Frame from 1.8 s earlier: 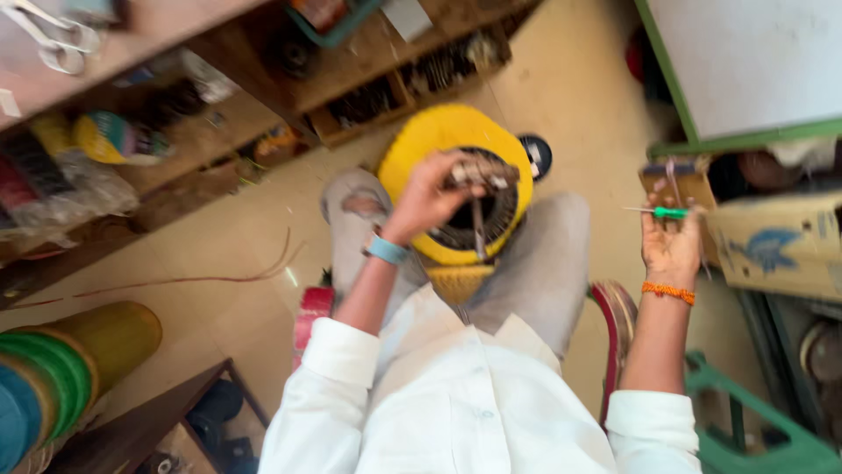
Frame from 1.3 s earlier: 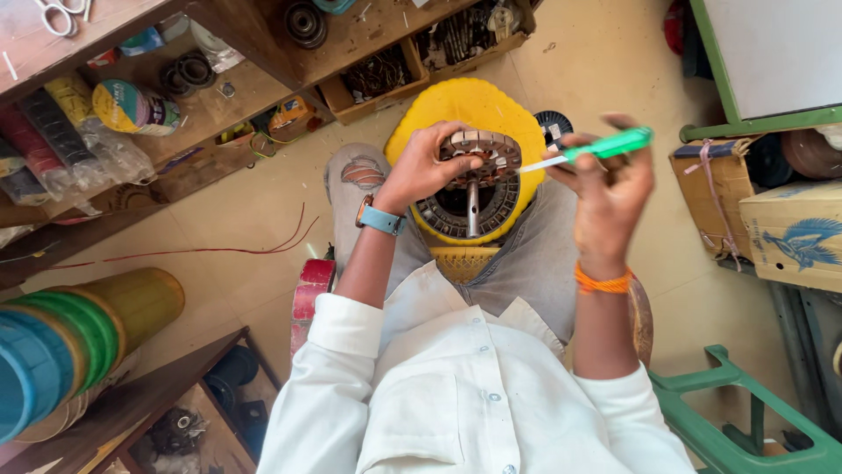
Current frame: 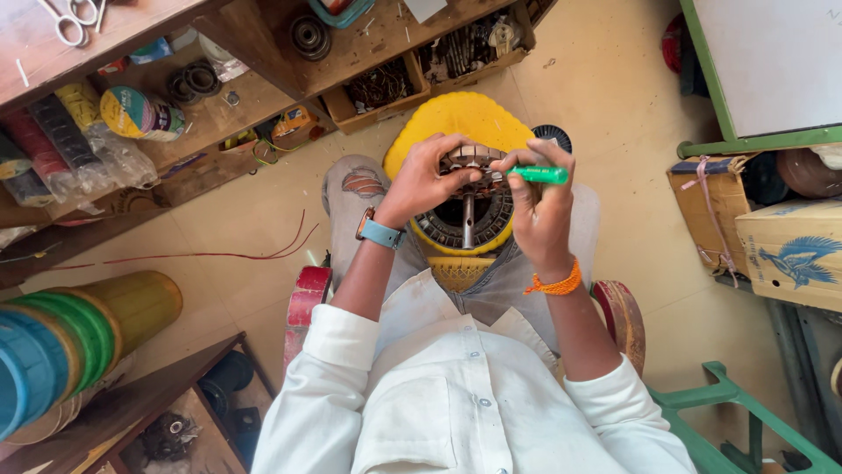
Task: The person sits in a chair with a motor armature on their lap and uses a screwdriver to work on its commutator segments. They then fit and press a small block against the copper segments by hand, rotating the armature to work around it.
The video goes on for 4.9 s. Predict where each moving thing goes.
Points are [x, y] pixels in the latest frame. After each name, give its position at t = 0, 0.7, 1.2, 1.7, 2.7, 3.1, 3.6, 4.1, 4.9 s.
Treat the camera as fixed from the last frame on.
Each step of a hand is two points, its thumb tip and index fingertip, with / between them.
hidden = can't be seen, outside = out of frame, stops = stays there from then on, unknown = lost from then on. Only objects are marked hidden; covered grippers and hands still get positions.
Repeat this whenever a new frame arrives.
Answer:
copper-wound motor armature with shaft: [474, 170] [469, 166] [473, 171] [471, 208] stops
green-handled screwdriver: [525, 174] [494, 167] [521, 171] [590, 192] [522, 217] [524, 204] [512, 232] [587, 202] [552, 207]
left hand: [478, 179]/[474, 150] [476, 174]/[471, 147] [478, 179]/[468, 155] [458, 224]/[475, 203] [459, 227]/[475, 191] [454, 228]/[474, 192] [456, 227]/[475, 192] [465, 229]/[476, 184] [475, 221]/[467, 199]
right hand: [512, 173]/[532, 143] [483, 161]/[491, 150] [505, 169]/[520, 146] [591, 192]/[611, 168] [509, 222]/[529, 204] [509, 209]/[527, 189] [530, 229]/[529, 216] [584, 206]/[593, 188] [546, 208]/[565, 187]

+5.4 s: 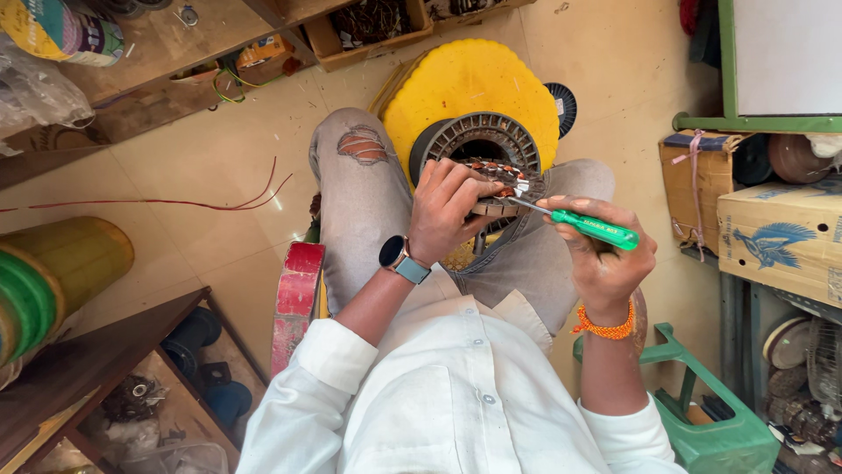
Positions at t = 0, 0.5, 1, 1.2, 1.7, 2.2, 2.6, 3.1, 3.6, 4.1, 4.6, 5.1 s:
green-handled screwdriver: [574, 220] [564, 219] [558, 239] [556, 236] [578, 230] [562, 227] [550, 238] [574, 179] [567, 213] [572, 191] [551, 217] [563, 203]
right hand: [559, 221]/[579, 202] [548, 219]/[566, 201] [543, 231]/[557, 218] [537, 233]/[558, 220] [563, 228]/[582, 213] [547, 224]/[561, 209] [528, 228]/[544, 220] [561, 183]/[573, 164] [547, 214]/[557, 195] [554, 195]/[563, 173] [531, 213]/[542, 198] [544, 200]/[547, 190]

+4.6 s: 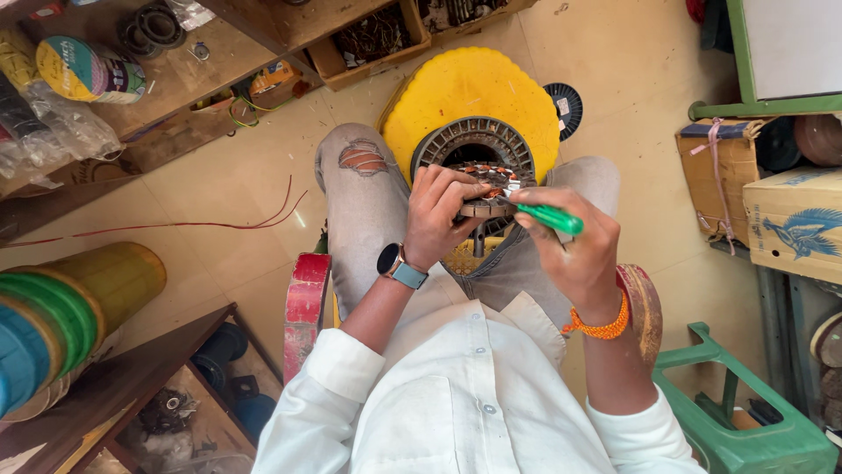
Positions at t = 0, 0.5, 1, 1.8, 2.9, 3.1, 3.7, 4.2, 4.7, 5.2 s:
copper-wound motor armature with shaft: [485, 194] [487, 192] [489, 191] [487, 163] [487, 167] [488, 195] stops
green-handled screwdriver: [537, 213] [549, 199] [603, 216] [568, 154] [559, 195] [606, 240] [559, 227] [538, 211] [540, 230] [561, 195]
left hand: [488, 212]/[482, 189] [488, 212]/[482, 189] [472, 205]/[489, 183] [497, 189]/[493, 150] [493, 190]/[497, 164] [481, 224]/[498, 197] [479, 227]/[494, 185] [475, 229]/[496, 192] [473, 226]/[495, 191] [471, 221]/[493, 193]
right hand: [516, 211]/[526, 195] [529, 197]/[532, 187] [591, 213]/[599, 198] [551, 161]/[555, 145] [537, 195]/[546, 186] [597, 244]/[601, 230] [535, 228]/[547, 210] [514, 214]/[524, 192] [511, 220]/[520, 208] [541, 198]/[546, 185]

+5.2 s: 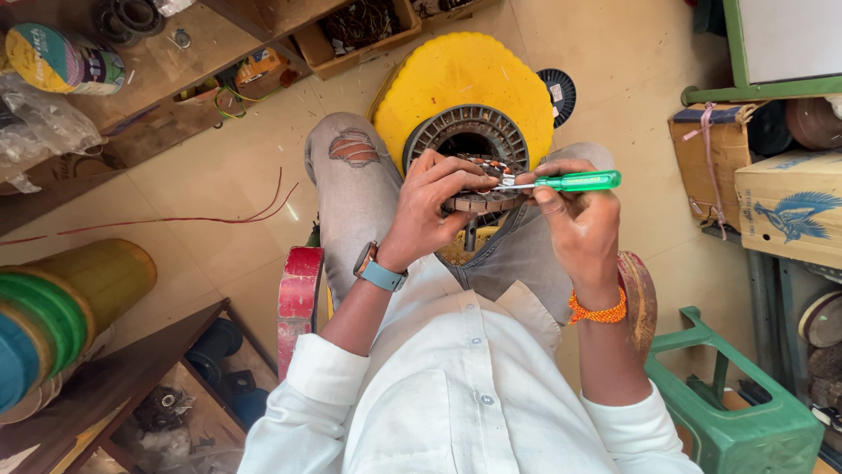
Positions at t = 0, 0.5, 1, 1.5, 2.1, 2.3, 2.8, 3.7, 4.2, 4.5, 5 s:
copper-wound motor armature with shaft: [483, 188] [479, 186] [475, 190] [482, 188] [482, 188] [482, 188] [482, 188] [482, 188] [486, 218] [479, 191] [489, 163]
green-handled screwdriver: [558, 183] [581, 201] [657, 199] outside outside outside outside outside outside hidden hidden
small roll of yellowish tape: hidden hidden hidden hidden hidden hidden hidden hidden hidden [567, 276] [605, 300]
left hand: [467, 211]/[488, 181] [474, 217]/[495, 184] [462, 239]/[465, 183] [295, 243]/[283, 229] outside unknown
right hand: [538, 186]/[542, 173] [576, 202]/[578, 187] [658, 201]/[650, 184] outside [599, 41]/[604, 16] [596, 126]/[600, 111] [519, 151]/[514, 134] [515, 215]/[505, 190] [542, 209]/[536, 183] [566, 283]/[552, 263] [621, 292]/[605, 273]

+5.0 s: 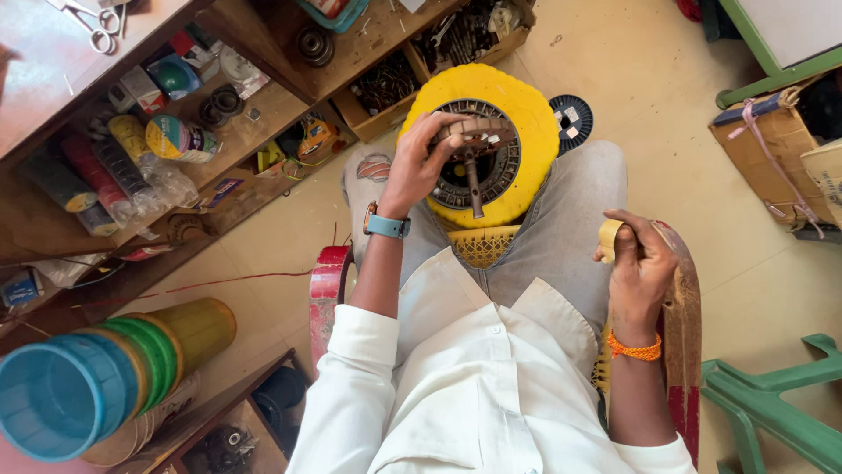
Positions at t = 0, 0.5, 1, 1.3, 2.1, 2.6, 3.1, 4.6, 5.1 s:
small roll of yellowish tape: [609, 241] [584, 197] [484, 91] [509, 98] [491, 103] [492, 104] [491, 108] [481, 111] [484, 114]
left hand: [463, 135]/[463, 116] [451, 122]/[456, 105] [443, 117]/[452, 95] [442, 119]/[450, 96] [438, 123]/[450, 97] [440, 127]/[449, 100] [451, 141]/[455, 111] [441, 130]/[452, 98] [469, 148]/[456, 102]
right hand: [619, 224]/[605, 216] [606, 194]/[601, 182] [493, 77]/[488, 66] [514, 85]/[508, 78] [496, 89]/[492, 83] [494, 89]/[490, 86] [492, 97]/[492, 88] [474, 96]/[473, 84] [481, 100]/[481, 90]

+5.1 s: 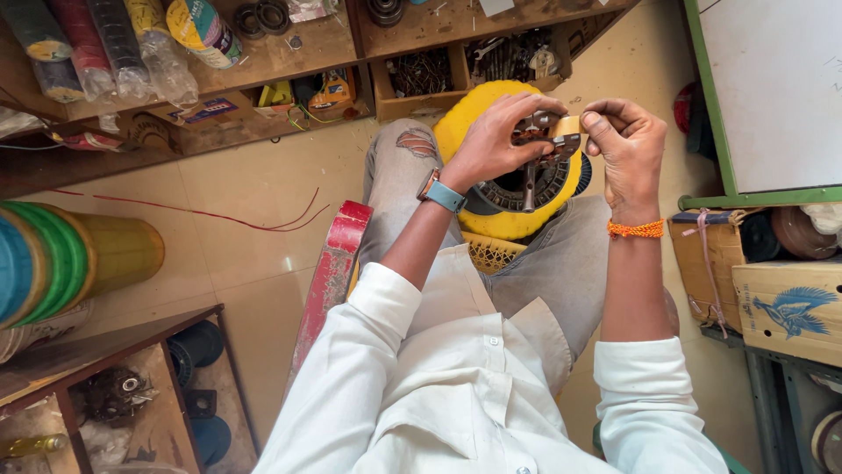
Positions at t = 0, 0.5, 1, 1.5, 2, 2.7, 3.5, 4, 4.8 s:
small roll of yellowish tape: [579, 125] [585, 124] [607, 120] [607, 116] [606, 113] [607, 122] [596, 130] [583, 120] [569, 114]
left hand: [556, 150]/[567, 103] [555, 147]/[564, 108] [555, 147]/[566, 103] [556, 146]/[562, 107] [557, 130]/[559, 105] [559, 146]/[564, 109] [553, 143]/[555, 119] [556, 151]/[564, 112] [550, 146]/[567, 91]
right hand: [584, 111]/[586, 102] [591, 114]/[593, 105] [592, 112]/[594, 105] [593, 109]/[595, 100] [592, 109]/[591, 102] [593, 117]/[593, 108] [628, 139]/[623, 134] [566, 126]/[574, 106] [570, 109]/[574, 96]

